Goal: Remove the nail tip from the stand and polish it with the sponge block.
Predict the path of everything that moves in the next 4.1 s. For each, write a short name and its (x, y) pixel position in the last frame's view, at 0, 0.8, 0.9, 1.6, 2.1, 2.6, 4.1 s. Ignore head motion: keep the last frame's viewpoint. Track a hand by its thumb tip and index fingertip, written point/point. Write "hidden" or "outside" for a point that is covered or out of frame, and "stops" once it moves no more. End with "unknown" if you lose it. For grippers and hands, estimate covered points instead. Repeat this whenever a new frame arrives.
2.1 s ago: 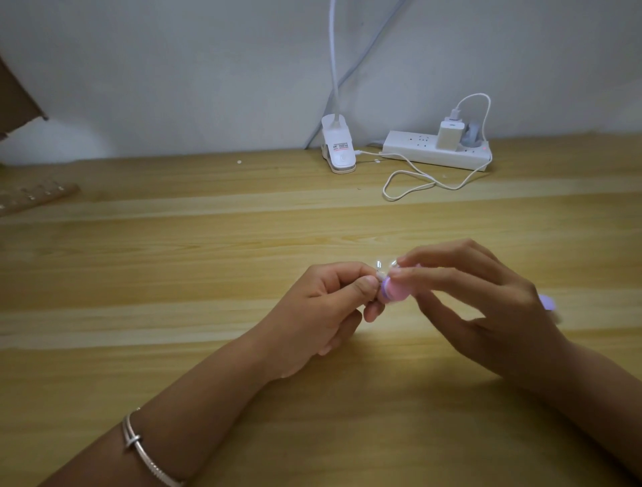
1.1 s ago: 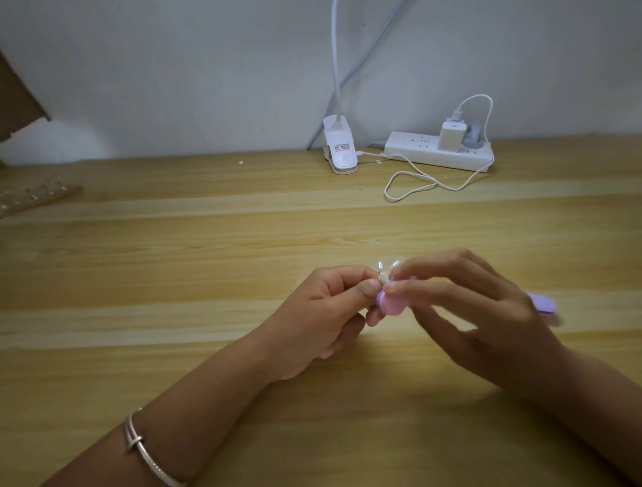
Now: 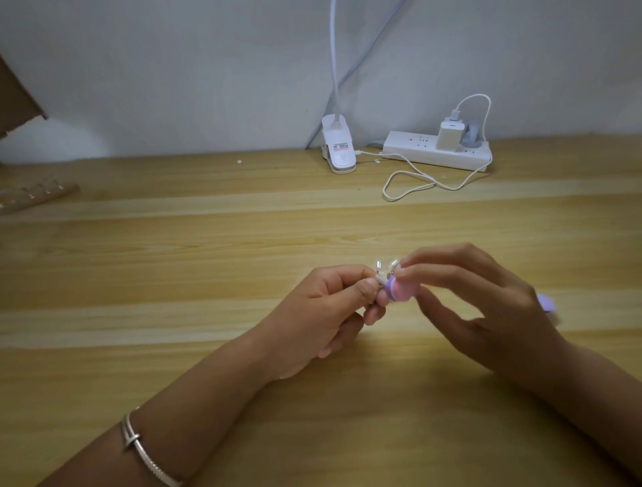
pink and purple sponge block: (403, 286) (418, 268) (399, 290) (407, 278) (399, 284) (391, 294) (397, 291)
left hand: (376, 279)/(387, 309) (377, 277)/(385, 307) (380, 280)/(390, 309) (376, 280)/(384, 309) (382, 291)/(391, 305) (389, 294)/(398, 299) (390, 299)/(393, 289)
right hand: (417, 284)/(402, 274) (432, 271)/(418, 258) (417, 287)/(398, 271) (423, 277)/(404, 266) (417, 282)/(397, 270) (411, 289)/(390, 277) (413, 289)/(393, 277)

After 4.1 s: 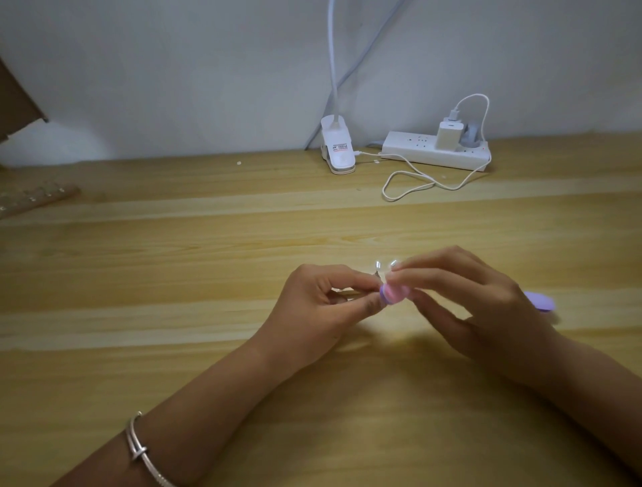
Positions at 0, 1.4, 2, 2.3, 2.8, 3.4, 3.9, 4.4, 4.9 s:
pink and purple sponge block: (396, 291) (409, 280) (399, 290) (397, 292) (405, 281) (407, 277) (397, 294) (416, 270) (389, 301)
left hand: (389, 300)/(392, 289) (378, 293)/(382, 290) (382, 294)/(395, 290) (383, 290)/(395, 294) (382, 289)/(393, 292) (377, 285)/(392, 296) (372, 280)/(384, 303) (377, 283)/(386, 306) (375, 281)/(387, 308)
right hand: (412, 289)/(392, 277) (422, 280)/(407, 272) (411, 289)/(397, 278) (409, 288)/(395, 280) (413, 285)/(402, 276) (417, 282)/(407, 273) (408, 292)/(396, 288) (425, 274)/(411, 265) (412, 292)/(386, 282)

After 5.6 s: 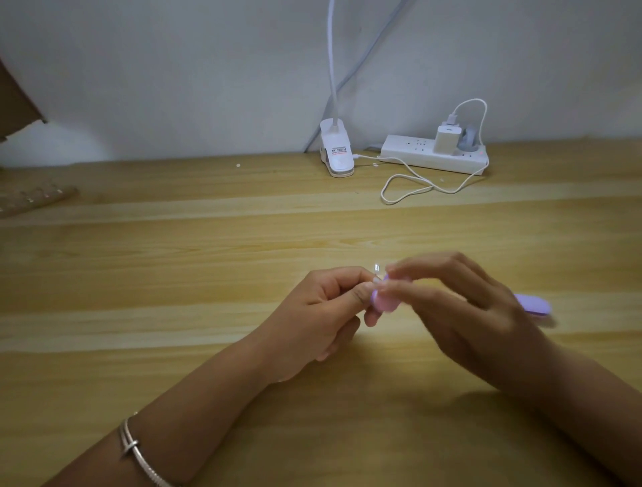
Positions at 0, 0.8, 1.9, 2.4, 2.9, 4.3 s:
pink and purple sponge block: (387, 296) (409, 278) (406, 281) (383, 310) (400, 276) (397, 281)
nail tip on metal holder: (377, 281) (384, 286) (382, 286) (382, 286) (381, 287) (384, 295)
left hand: (372, 281)/(382, 310) (379, 285)/(385, 311) (376, 284)/(387, 310) (379, 287)/(389, 311) (374, 288)/(382, 310) (380, 301)/(385, 290)
right hand: (416, 282)/(389, 277) (423, 274)/(408, 273) (419, 277)/(403, 273) (408, 296)/(384, 284) (424, 276)/(404, 260) (420, 283)/(398, 264)

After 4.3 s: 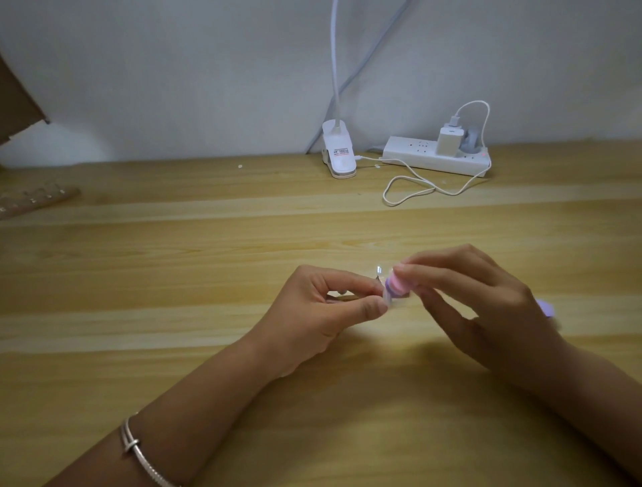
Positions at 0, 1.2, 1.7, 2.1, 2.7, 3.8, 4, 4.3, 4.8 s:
pink and purple sponge block: (399, 283) (378, 320) (405, 284) (417, 267) (404, 277) (401, 284) (400, 285) (400, 285) (458, 264)
nail tip on metal holder: (386, 297) hidden (382, 289) (353, 262) (373, 285) (353, 276) (353, 276) (360, 281) (360, 281)
left hand: (382, 303)/(387, 293) (381, 302)/(389, 286) (381, 295)/(386, 291) (353, 269)/(359, 266) (365, 287)/(377, 286) (359, 274)/(359, 266) (358, 277)/(361, 266) (360, 280)/(359, 260) (362, 291)/(351, 280)
right hand: (422, 285)/(400, 266) (399, 310)/(377, 301) (422, 283)/(404, 274) (432, 272)/(416, 266) (421, 281)/(405, 268) (415, 287)/(399, 277) (415, 289)/(398, 277) (413, 287)/(398, 279) (448, 272)/(438, 267)

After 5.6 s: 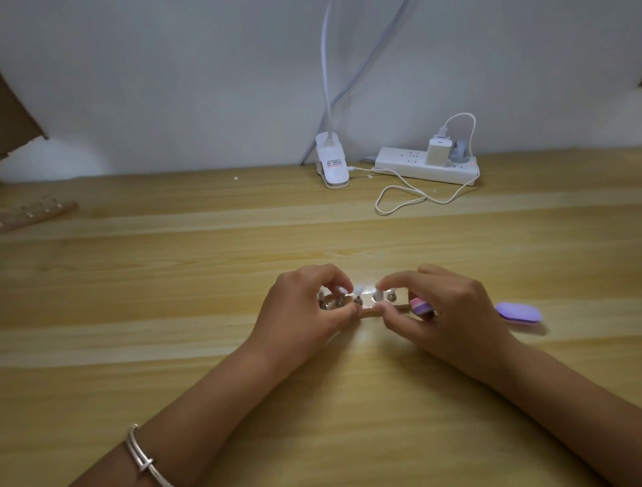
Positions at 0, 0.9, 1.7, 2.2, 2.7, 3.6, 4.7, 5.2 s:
pink and purple sponge block: (421, 306) (442, 305) (440, 305) (446, 309) (428, 284) (393, 291) (386, 310) (397, 301)
nail tip on metal holder: (358, 295) (369, 302) (336, 275) stops
wooden nail tip stand: (364, 304) (373, 310) (338, 286) stops
left hand: (358, 304)/(354, 292) (366, 313)/(357, 300) (331, 287)/(328, 245) (385, 305)/(389, 303) (374, 301)/(380, 304) (373, 300)/(384, 289) (369, 306)/(379, 296) (373, 301)/(382, 295)
right hand: (382, 300)/(381, 291) (393, 302)/(390, 282) (393, 301)/(390, 287) (392, 307)/(388, 285) (418, 292)/(411, 282) (411, 287)/(393, 281) (401, 307)/(380, 287) (413, 296)/(394, 272)

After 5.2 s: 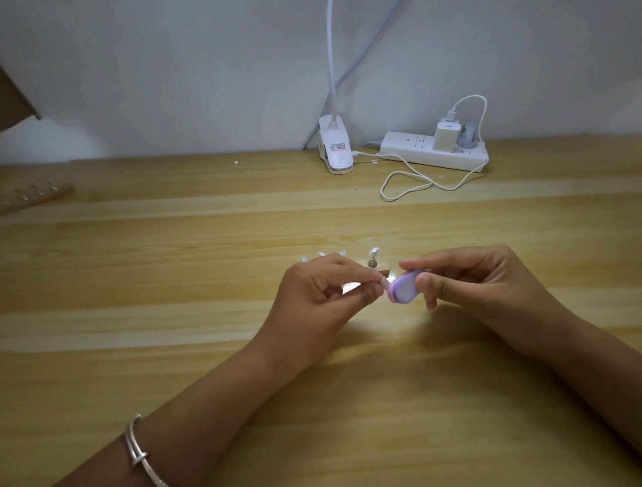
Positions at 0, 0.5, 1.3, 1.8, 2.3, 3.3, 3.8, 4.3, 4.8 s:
pink and purple sponge block: (405, 287) (393, 295) (408, 288) (414, 287) (411, 292) (422, 278) (410, 289) (396, 294) (406, 288)
left hand: (379, 287)/(389, 281) (377, 285)/(384, 278) (385, 291)/(392, 285) (388, 295)/(393, 294) (386, 299)/(395, 300) (381, 292)/(396, 307) (381, 289)/(387, 318) (376, 280)/(382, 311) (380, 285)/(385, 316)
right hand: (422, 283)/(403, 257) (412, 292)/(390, 270) (427, 289)/(411, 256) (433, 287)/(410, 254) (427, 292)/(406, 259) (440, 274)/(417, 248) (426, 281)/(419, 273) (416, 287)/(417, 285) (427, 284)/(424, 280)

